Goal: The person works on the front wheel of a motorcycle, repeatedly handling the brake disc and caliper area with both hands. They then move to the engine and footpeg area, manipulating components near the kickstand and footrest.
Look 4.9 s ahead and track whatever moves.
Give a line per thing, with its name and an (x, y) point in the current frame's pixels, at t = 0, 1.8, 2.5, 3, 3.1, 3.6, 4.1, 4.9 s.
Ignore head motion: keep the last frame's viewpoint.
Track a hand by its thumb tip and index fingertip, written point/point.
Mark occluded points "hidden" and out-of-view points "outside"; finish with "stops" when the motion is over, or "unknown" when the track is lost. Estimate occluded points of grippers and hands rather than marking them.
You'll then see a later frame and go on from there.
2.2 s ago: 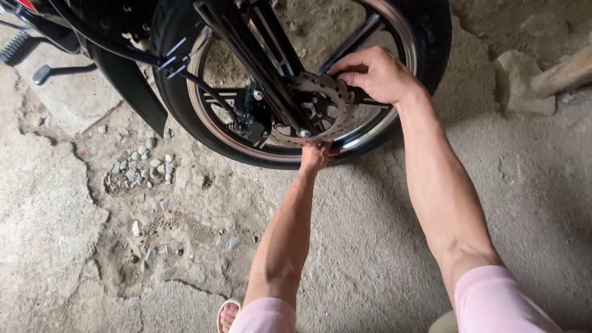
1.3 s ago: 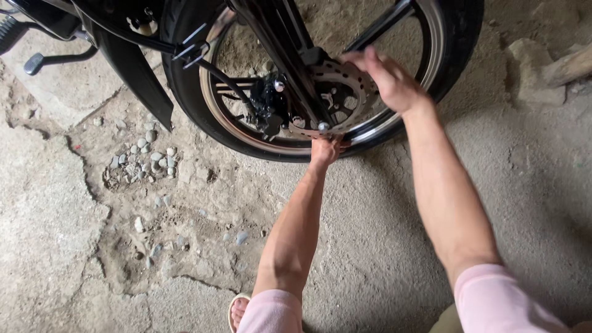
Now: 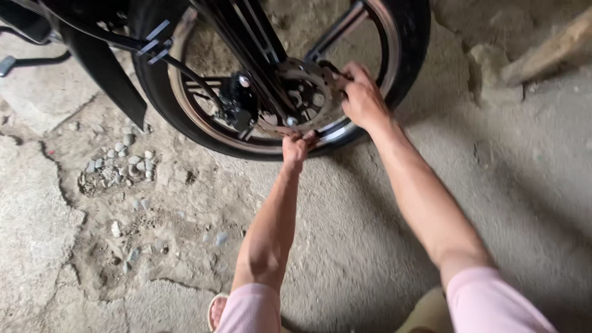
dark sponge pad: (333, 72) hidden (398, 57) (376, 70) (361, 94) (340, 73) (360, 68) (374, 75)
left hand: (312, 131)/(313, 130) (352, 148)/(354, 147) (345, 147)/(347, 146) (336, 150)/(340, 150) (339, 148)/(341, 149) (341, 150)/(345, 151) (344, 149)/(349, 148) (358, 118)/(359, 112)

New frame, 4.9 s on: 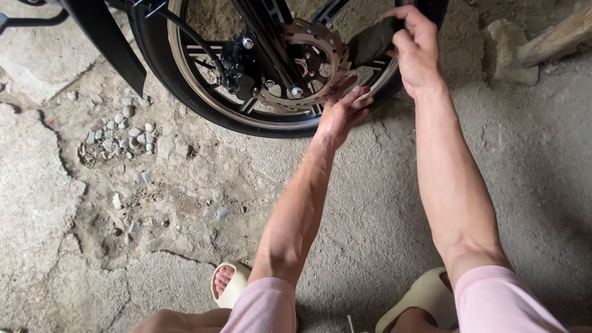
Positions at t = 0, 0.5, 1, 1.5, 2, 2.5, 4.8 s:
dark sponge pad: (372, 41) (329, 17) (304, 17) (354, 47) (346, 38) (361, 50) hidden
left hand: (354, 91)/(357, 84) (342, 84)/(354, 81) (345, 96)/(355, 98) (329, 100)/(344, 89) (311, 89)/(323, 72) (286, 99)/(291, 92) (312, 99)/(334, 84)
right hand: (393, 34)/(383, 18) (335, 46)/(339, 14) (322, 27)/(326, 21) (366, 41)/(350, 55) (352, 26)/(371, 44) (362, 56)/(330, 59) unknown

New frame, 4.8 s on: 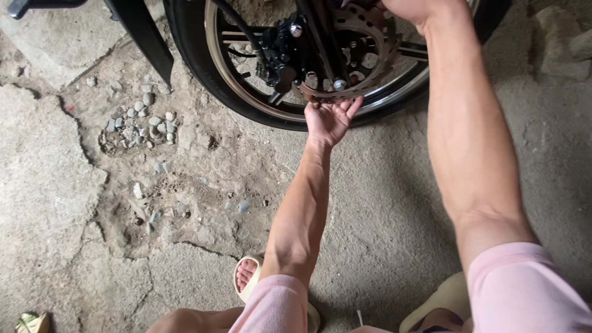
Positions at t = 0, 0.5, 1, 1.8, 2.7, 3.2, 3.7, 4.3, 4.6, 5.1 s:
dark sponge pad: hidden (457, 14) (393, 60) (429, 24) (429, 30) (362, 120) (343, 116) (346, 101) (339, 94) (370, 94)
left hand: (318, 93)/(342, 77) (317, 98)/(335, 90) (323, 109)/(330, 111) (332, 100)/(326, 104) (324, 104)/(322, 106) (315, 113)/(317, 110) (328, 102)/(327, 101) (326, 103)/(324, 104) (318, 102)/(324, 102) (319, 106)/(328, 104)

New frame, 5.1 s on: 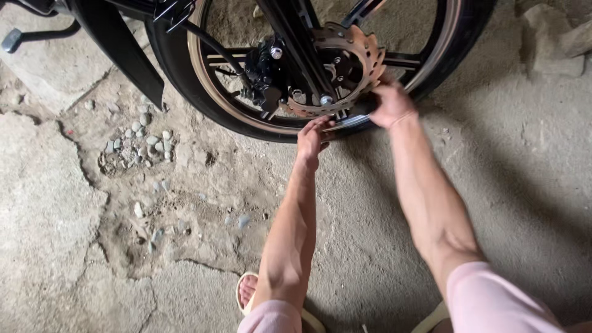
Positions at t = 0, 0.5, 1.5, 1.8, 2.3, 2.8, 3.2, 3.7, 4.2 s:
dark sponge pad: (367, 100) (372, 84) (414, 81) (367, 121) (413, 52) (385, 76) (374, 79) (384, 71) (372, 95)
left hand: (317, 114)/(326, 111) (321, 115)/(328, 114) (329, 113)/(330, 113) (332, 114)/(329, 108) (349, 103)/(356, 93) (355, 101)/(352, 92) (348, 125)/(358, 127) (339, 121)/(348, 118) (332, 124)/(341, 122)
right hand: (365, 73)/(355, 58) (362, 79)/(353, 66) (417, 91)/(414, 84) (369, 126)/(370, 117) (407, 48)/(409, 46) (380, 86)/(386, 66) (357, 102)/(350, 93) (379, 93)/(387, 71) (374, 78)/(366, 70)

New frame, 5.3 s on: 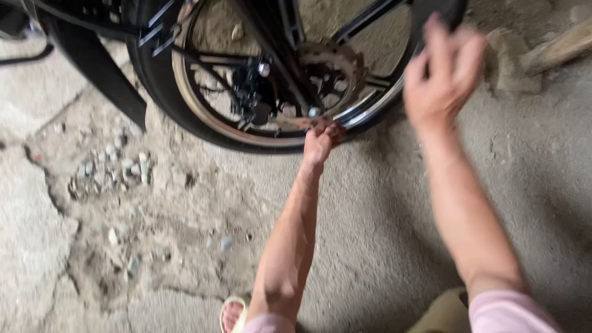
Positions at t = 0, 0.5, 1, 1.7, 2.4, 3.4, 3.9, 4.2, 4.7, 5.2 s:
dark sponge pad: (427, 32) (409, 87) (382, 92) (348, 99) hidden hidden hidden hidden (332, 118) (328, 130)
left hand: (329, 117)/(337, 116) (337, 117)/(343, 116) (336, 123)/(340, 122) (327, 124)/(332, 123) (307, 120)/(318, 115) (296, 85)/(314, 85) (272, 104)/(274, 104) (250, 96)/(254, 97) (320, 135)/(330, 134) (308, 115)/(316, 108)
right hand: (427, 59)/(431, 25) (398, 91)/(413, 82) outside (357, 84)/(350, 81) (380, 73)/(355, 65) (377, 42)/(359, 40) (338, 97)/(311, 101) (321, 101)/(290, 92) (338, 134)/(340, 118) (333, 120)/(335, 110)

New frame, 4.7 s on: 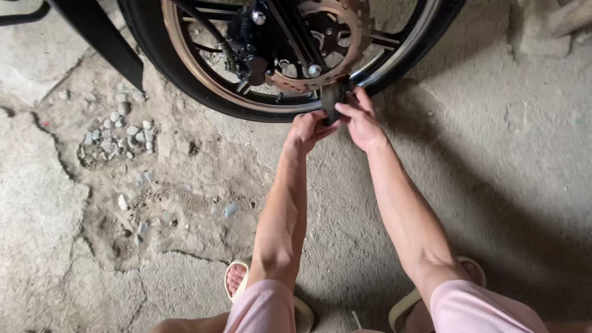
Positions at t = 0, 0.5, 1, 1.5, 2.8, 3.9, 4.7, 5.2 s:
dark sponge pad: (332, 99) (329, 112) (361, 14) (376, 20) (353, 45) (291, 82) (273, 51) (275, 68)
left hand: (321, 117)/(332, 117) (308, 97)/(317, 90) (283, 95)/(289, 79) (284, 94)/(290, 84) (289, 94)/(295, 86) (277, 77)/(276, 77) (277, 71)/(274, 67) (272, 87)/(273, 93)
right hand: (338, 113)/(340, 98) (335, 102)/(336, 92) (345, 47)/(348, 29) (364, 54)/(376, 33) (350, 68)/(347, 50) (289, 83)/(287, 52) (272, 74)/(272, 54) (285, 96)/(275, 66)

